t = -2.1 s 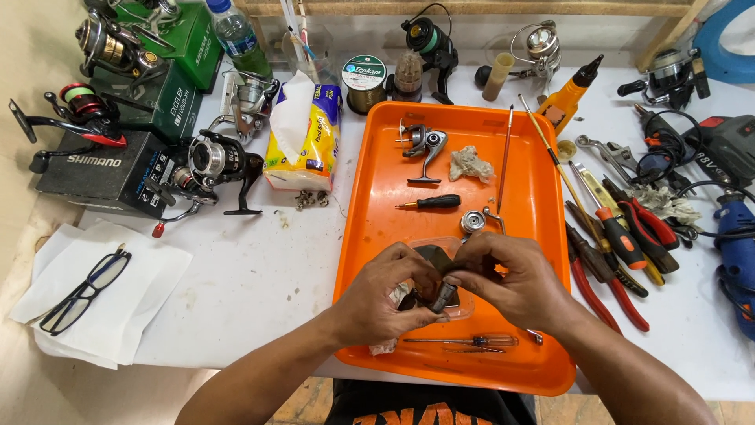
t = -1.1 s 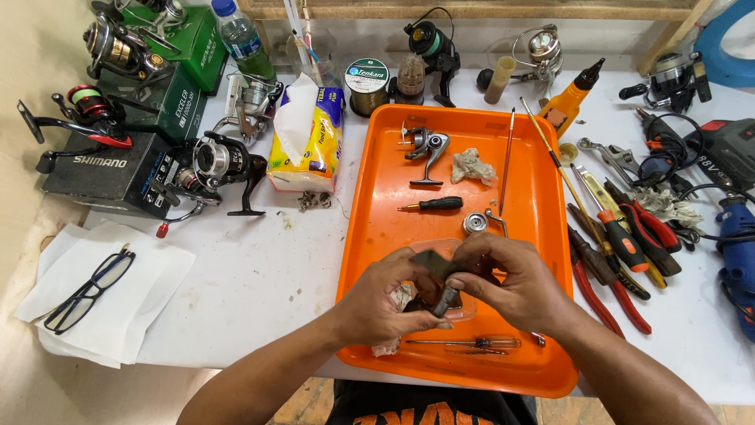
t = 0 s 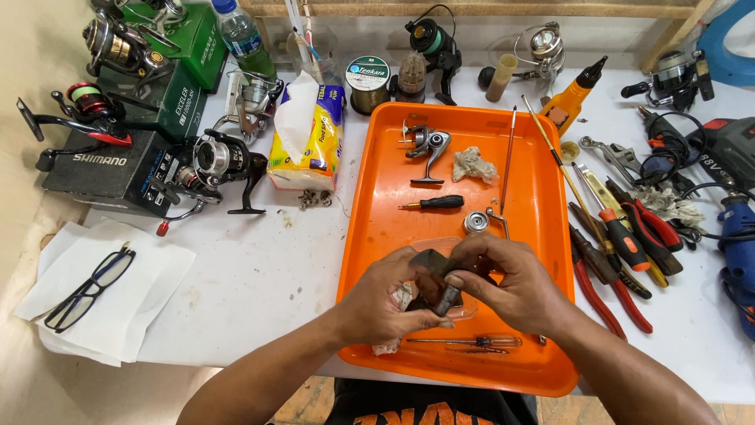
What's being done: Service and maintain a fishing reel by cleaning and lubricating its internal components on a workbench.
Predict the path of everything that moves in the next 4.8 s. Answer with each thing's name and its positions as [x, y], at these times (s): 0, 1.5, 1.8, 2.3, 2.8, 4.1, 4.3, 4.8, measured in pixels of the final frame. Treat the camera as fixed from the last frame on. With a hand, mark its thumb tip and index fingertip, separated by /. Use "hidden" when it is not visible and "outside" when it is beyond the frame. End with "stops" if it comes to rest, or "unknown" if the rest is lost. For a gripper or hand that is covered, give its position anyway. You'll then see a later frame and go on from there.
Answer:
small dark piece of sandpaper: [432, 262] [436, 254] [438, 250] [436, 252] [438, 248] [443, 248] [437, 251] [433, 251]
left hand: [451, 320]/[443, 295] [452, 316]/[449, 277] [452, 313]/[448, 277] [450, 315]/[446, 278] [455, 321]/[450, 292] [450, 306]/[455, 262] [452, 304]/[457, 265] [451, 313]/[451, 277]
right hand: [450, 277]/[445, 260] [453, 270]/[447, 256] [453, 269]/[448, 256] [451, 271]/[446, 260] [452, 267]/[450, 263] [458, 258]/[459, 238] [454, 264]/[455, 248] [452, 265]/[451, 251]

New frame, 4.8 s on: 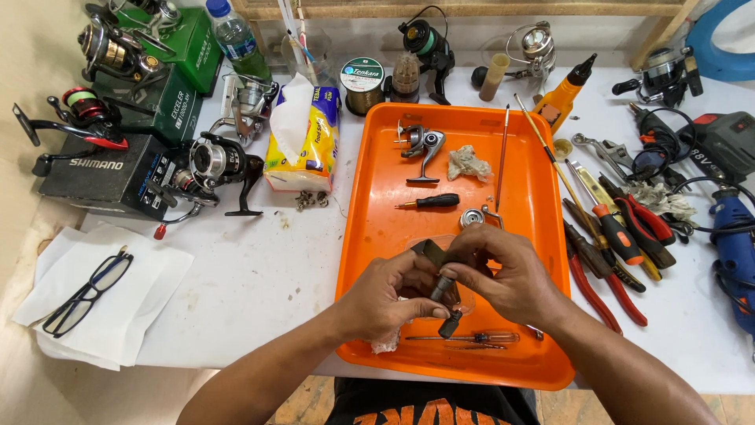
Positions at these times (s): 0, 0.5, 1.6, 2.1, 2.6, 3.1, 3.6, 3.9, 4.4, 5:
small dark piece of sandpaper: [429, 251] [434, 260] [436, 261] [442, 258] [444, 256] [460, 237] [446, 252] [446, 247] [434, 259] [436, 249]
right hand: [448, 266]/[446, 251] [449, 265]/[447, 254] [451, 266]/[448, 256] [454, 266]/[453, 256] [457, 266]/[455, 256] [474, 249]/[471, 242] [464, 260]/[464, 247] [469, 254]/[460, 245] [456, 265]/[458, 253] [459, 258]/[465, 254]

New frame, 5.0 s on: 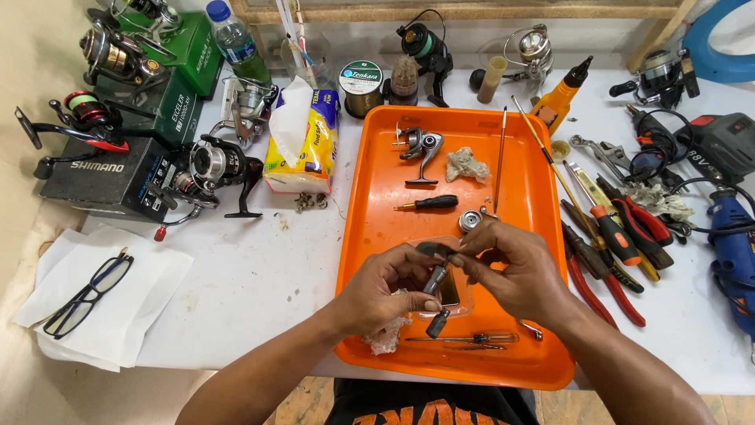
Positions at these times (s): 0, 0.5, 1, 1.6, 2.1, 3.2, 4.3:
small dark piece of sandpaper: [434, 249] [429, 257] [438, 248] [464, 215] [461, 227] [443, 247] [428, 256]
left hand: [443, 310]/[442, 271] [442, 308]/[442, 270] [440, 308]/[439, 271] [437, 302]/[440, 261] [429, 290]/[439, 250] [428, 285]/[441, 262] [432, 287]/[439, 270]
right hand: [457, 259]/[463, 254] [453, 265]/[460, 259] [456, 260]/[462, 254] [479, 234]/[485, 228] [479, 239]/[485, 233] [465, 254]/[471, 246] [451, 261]/[457, 259]

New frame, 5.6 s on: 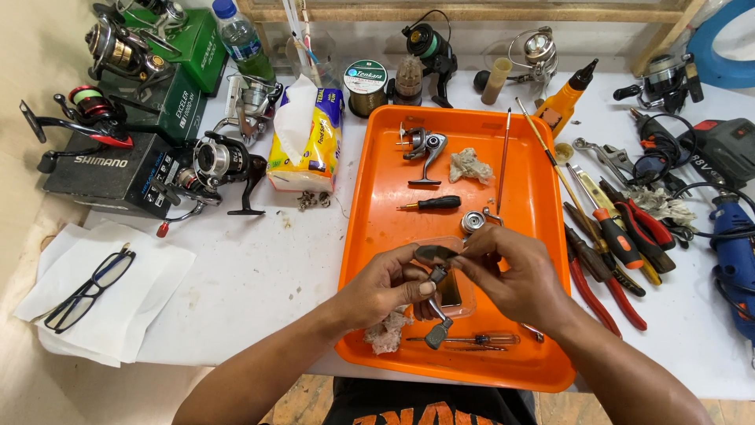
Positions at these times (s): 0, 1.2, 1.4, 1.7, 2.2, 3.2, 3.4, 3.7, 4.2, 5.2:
small dark piece of sandpaper: [435, 254] [428, 258] [427, 259] [437, 255] [429, 261] [427, 267] [435, 273] [432, 269] [447, 255] [422, 258]
right hand: [454, 261]/[466, 259] [453, 265]/[464, 264] [452, 263]/[462, 261] [455, 258]/[463, 251] [447, 265]/[450, 258] [450, 267]/[444, 260] [451, 266]/[446, 257] [450, 268]/[454, 267] [465, 261]/[462, 262] [451, 263]/[448, 252]

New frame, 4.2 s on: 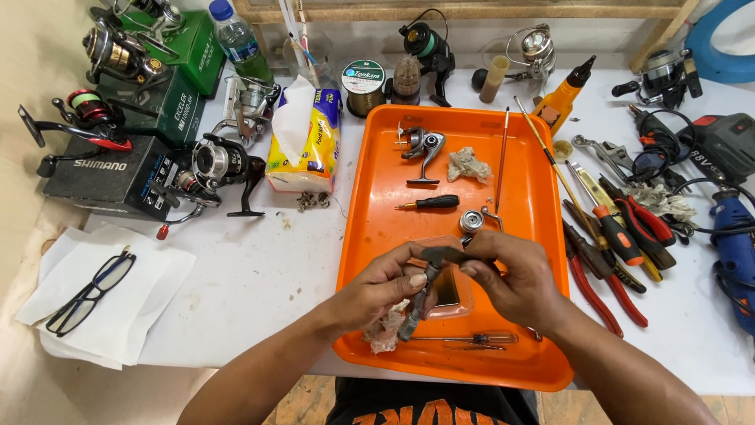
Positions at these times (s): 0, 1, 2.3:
small dark piece of sandpaper: [444, 254] [419, 257] [425, 267]
left hand: [425, 276]/[446, 260] [431, 283]/[441, 261] [430, 288]/[440, 276]
right hand: [461, 260]/[458, 260] [448, 262]/[445, 251] [445, 269]/[440, 253]

